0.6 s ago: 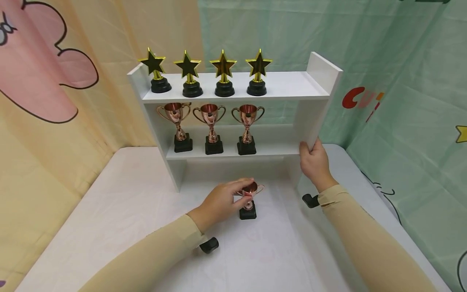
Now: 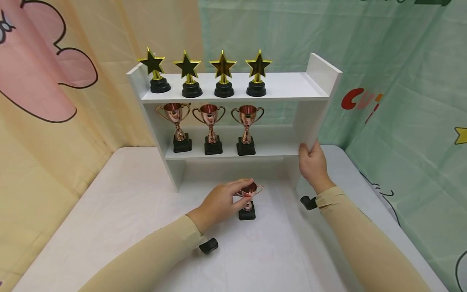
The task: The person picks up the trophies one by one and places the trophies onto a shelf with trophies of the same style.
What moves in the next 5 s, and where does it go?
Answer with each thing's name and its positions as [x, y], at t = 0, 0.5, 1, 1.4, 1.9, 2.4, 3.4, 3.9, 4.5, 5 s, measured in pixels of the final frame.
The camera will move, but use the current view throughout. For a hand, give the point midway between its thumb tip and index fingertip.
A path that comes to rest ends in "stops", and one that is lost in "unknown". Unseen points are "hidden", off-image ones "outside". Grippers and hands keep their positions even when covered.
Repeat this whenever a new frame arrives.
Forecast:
bronze cup trophy with black base: [247, 201] [248, 201] [248, 201] [252, 201] [257, 194] [264, 181] [272, 164] [276, 155] [278, 147] [279, 143]
left hand: [251, 191] [251, 191] [252, 191] [255, 191] [260, 184] [268, 170] [278, 150] [281, 140] [283, 130] [285, 125]

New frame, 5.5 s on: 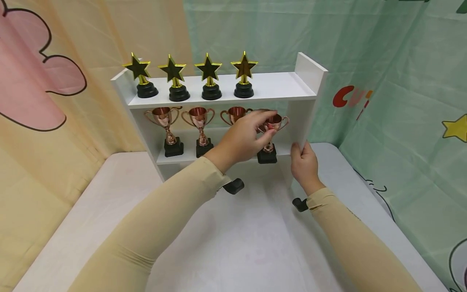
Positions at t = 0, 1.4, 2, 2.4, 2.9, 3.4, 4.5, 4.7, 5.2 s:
bronze cup trophy with black base: [269, 139] [273, 134] stops
left hand: [276, 121] [279, 116] [280, 116] [280, 115] [280, 115] [281, 114] [279, 112] [279, 112] [277, 116]

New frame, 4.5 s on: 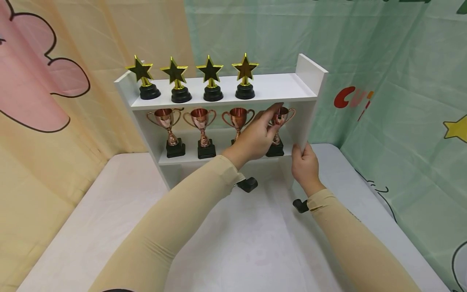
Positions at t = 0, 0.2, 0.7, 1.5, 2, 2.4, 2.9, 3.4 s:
left hand: [280, 112] [279, 113] [277, 116] [273, 124] [271, 129] [268, 136] [255, 149] [230, 165]

